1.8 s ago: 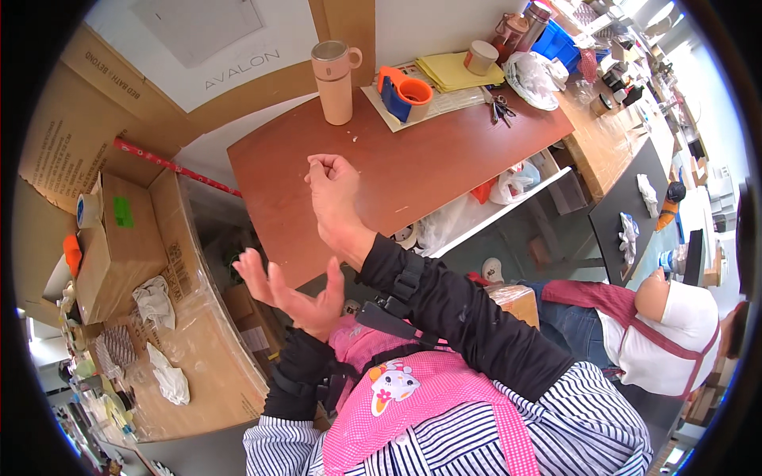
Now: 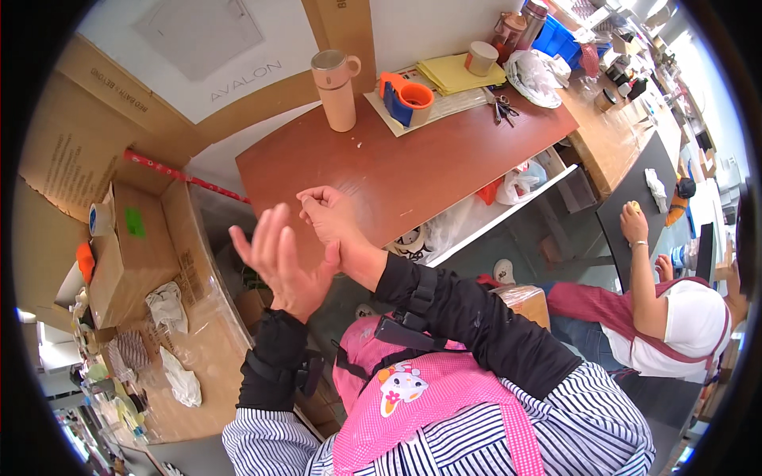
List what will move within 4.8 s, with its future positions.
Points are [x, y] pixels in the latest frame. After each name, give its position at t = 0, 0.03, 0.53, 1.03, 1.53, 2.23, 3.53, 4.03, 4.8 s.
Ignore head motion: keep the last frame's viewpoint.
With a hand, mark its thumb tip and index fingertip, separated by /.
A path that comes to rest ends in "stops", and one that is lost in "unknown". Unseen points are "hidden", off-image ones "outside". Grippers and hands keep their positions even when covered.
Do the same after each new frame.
left hand: [328, 248]/[287, 236] [331, 247]/[291, 232] [337, 239]/[269, 214] [333, 244]/[267, 208] [332, 256]/[279, 219] [345, 270]/[295, 234] [366, 273]/[305, 248] [341, 237]/[270, 188] [354, 240]/[303, 191]
right hand: [303, 196]/[301, 196] [302, 198]/[300, 198] [300, 195]/[297, 198] [296, 205]/[294, 207] [324, 213]/[320, 215] [336, 192]/[333, 189] [347, 170]/[343, 166] [330, 173]/[330, 171] [329, 178]/[327, 174]

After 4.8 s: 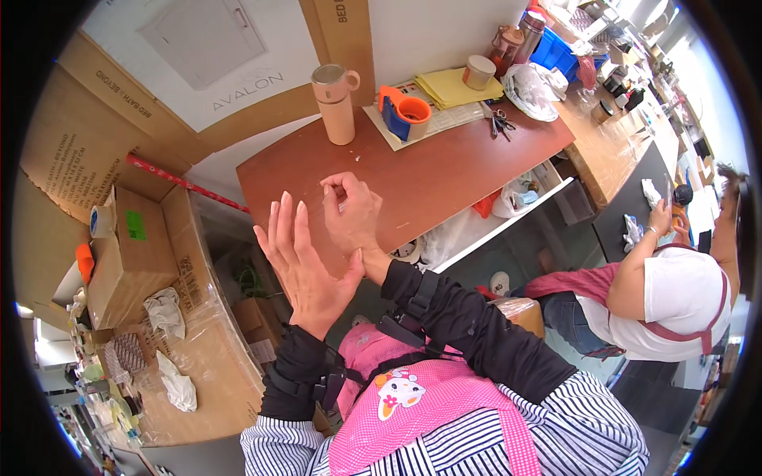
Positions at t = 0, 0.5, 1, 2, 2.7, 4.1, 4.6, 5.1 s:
left hand: [351, 250]/[303, 202] [310, 240]/[253, 204] [336, 258]/[296, 211] [360, 277]/[323, 246] [339, 257]/[293, 225] [394, 311]/[392, 273] [365, 313]/[364, 290] [319, 334]/[326, 328]
right hand: [329, 189]/[327, 186] [324, 205]/[324, 203] [317, 222]/[318, 220] unknown

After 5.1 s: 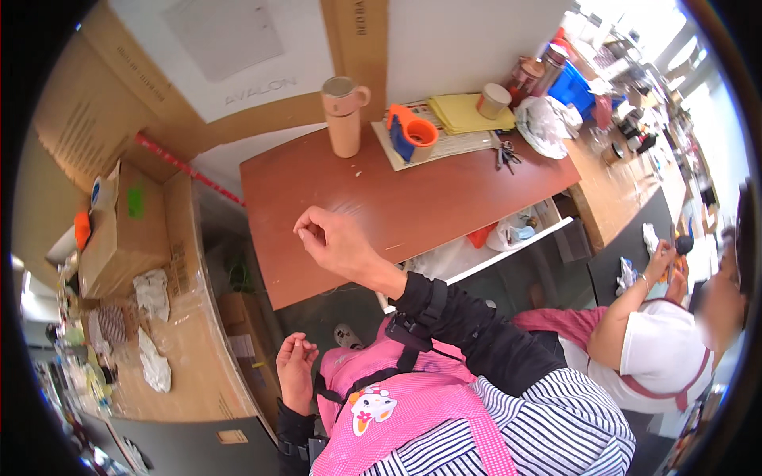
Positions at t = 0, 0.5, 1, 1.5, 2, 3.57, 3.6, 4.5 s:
left hand: [295, 340]/[303, 334] [319, 313]/[319, 304] [398, 327]/[415, 321] [394, 333]/[403, 328] [373, 328]/[374, 326] [370, 339]/[390, 319] [374, 339]/[395, 320] [308, 373]/[305, 376]
right hand: [307, 233]/[309, 232] [376, 246]/[379, 243] [387, 279]/[386, 276] [367, 304]/[371, 296] [345, 324]/[347, 312] [352, 270]/[348, 272] [353, 268]/[348, 270] [241, 323]/[240, 323]

